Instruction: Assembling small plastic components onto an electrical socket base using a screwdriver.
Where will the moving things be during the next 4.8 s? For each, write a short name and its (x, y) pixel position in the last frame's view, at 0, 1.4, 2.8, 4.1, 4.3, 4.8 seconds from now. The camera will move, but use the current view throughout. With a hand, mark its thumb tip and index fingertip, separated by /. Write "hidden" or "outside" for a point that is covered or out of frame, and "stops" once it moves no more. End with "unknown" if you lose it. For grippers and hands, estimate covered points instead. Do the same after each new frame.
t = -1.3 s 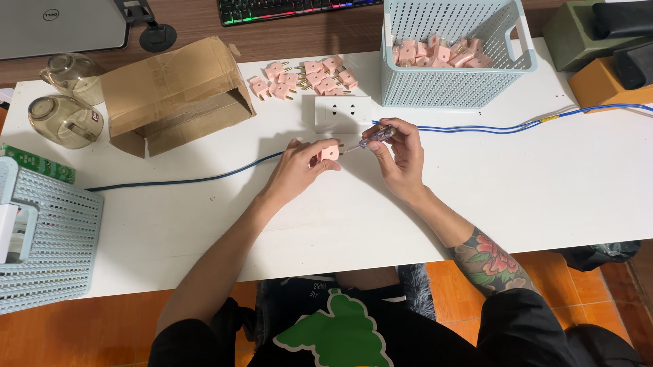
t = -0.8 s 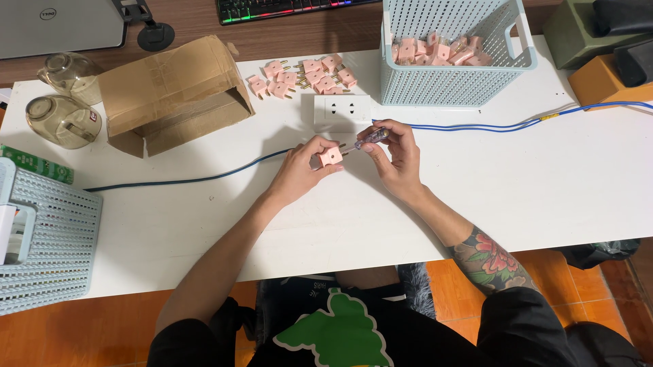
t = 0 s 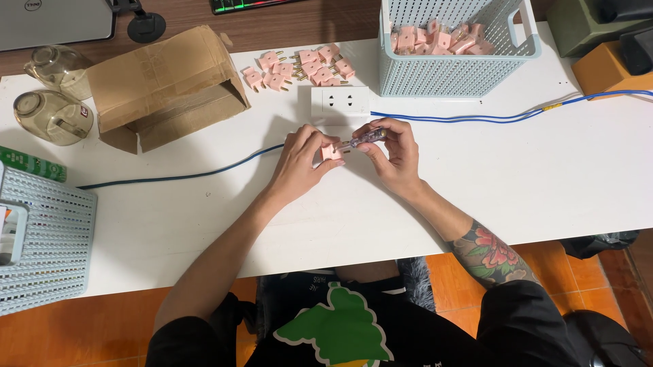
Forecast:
clear-handled tester screwdriver: (362, 140) (350, 148) stops
pink two-pin plug body: (331, 152) (339, 160) stops
pink plastic plug cover: (331, 151) (339, 159) (339, 157) (342, 160) stops
left hand: (340, 162)/(329, 149) (346, 168)/(339, 151) (347, 169)/(339, 151) (348, 172)/(341, 152) stops
right hand: (359, 143)/(373, 125) (345, 151)/(345, 138) (353, 149)/(348, 130) (356, 147)/(352, 126) (354, 151)/(351, 131) (354, 148)/(348, 131)

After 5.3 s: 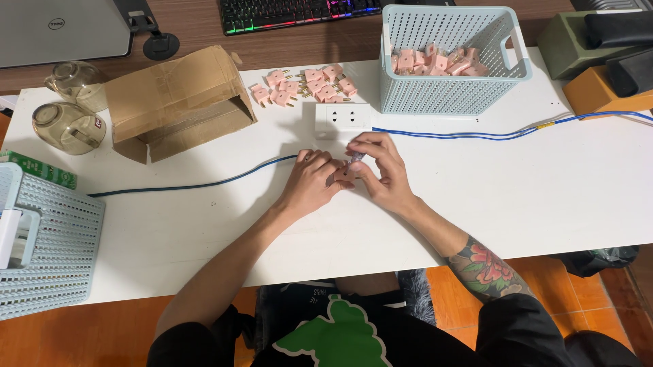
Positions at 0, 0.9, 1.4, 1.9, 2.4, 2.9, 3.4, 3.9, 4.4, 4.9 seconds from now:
clear-handled tester screwdriver: (353, 159) (388, 140) (368, 207) (333, 329) (321, 217) (377, 172) (368, 188) (360, 190) (351, 190) (350, 176)
pink two-pin plug body: (344, 174) (338, 165) (334, 162) (330, 170) (326, 162) (308, 146) (308, 148) stops
pink plastic plug cover: (345, 173) (338, 163) (334, 166) (330, 169) (327, 161) (309, 145) (309, 147) stops
left hand: (354, 187)/(343, 166) (342, 168)/(336, 161) (340, 161)/(339, 163) (332, 162)/(335, 156) (326, 151)/(331, 147) (298, 134)/(303, 127) (301, 134)/(305, 128) (302, 135)/(306, 129) (302, 136)/(308, 130) (305, 137)/(310, 133)
right hand: (355, 162)/(350, 143) (390, 136)/(388, 117) (339, 211)/(328, 194) outside/(301, 343) (286, 263)/(279, 244) (370, 167)/(355, 162) (370, 184)/(341, 183) (366, 188)/(334, 186) (354, 184)/(326, 177) (349, 173)/(325, 164)

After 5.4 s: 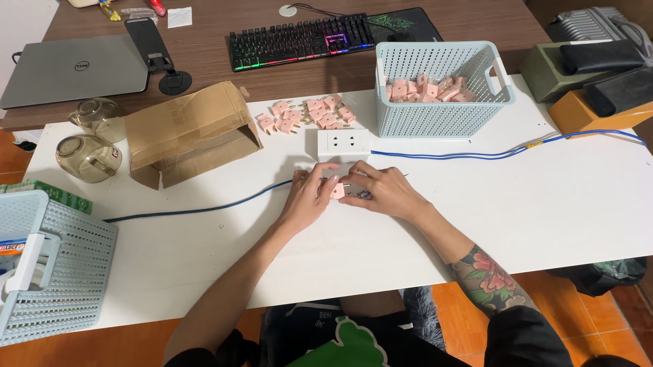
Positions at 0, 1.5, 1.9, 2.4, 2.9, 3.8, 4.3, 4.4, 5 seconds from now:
clear-handled tester screwdriver: (365, 194) (369, 195) (378, 181) (375, 180) (363, 167) stops
pink plastic plug cover: (338, 190) (343, 194) (354, 180) stops
left hand: (337, 180)/(339, 171) (340, 209)/(344, 179) (341, 210)/(344, 174) (346, 205)/(345, 192) stops
right hand: (343, 203)/(344, 182) (349, 202)/(350, 192) (365, 179)/(366, 176) (365, 180)/(363, 172) (362, 172)/(354, 156) stops

